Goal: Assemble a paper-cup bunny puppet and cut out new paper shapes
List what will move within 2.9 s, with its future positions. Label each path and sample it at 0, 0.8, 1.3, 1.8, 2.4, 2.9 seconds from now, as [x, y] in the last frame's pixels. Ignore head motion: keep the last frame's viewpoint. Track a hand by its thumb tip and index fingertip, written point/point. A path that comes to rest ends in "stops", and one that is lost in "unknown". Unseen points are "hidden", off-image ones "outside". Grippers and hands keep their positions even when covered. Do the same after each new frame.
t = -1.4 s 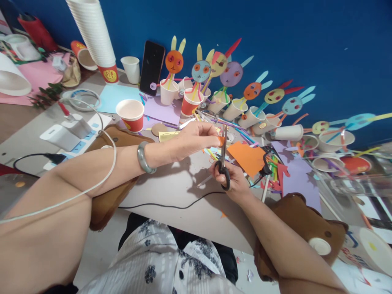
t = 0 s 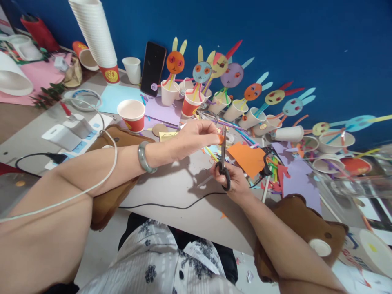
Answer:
left hand: [221, 140]/[213, 140] [219, 139]/[213, 140] [222, 128]/[217, 139] [222, 139]/[216, 141] [223, 144]/[210, 145] [222, 145]/[210, 145]

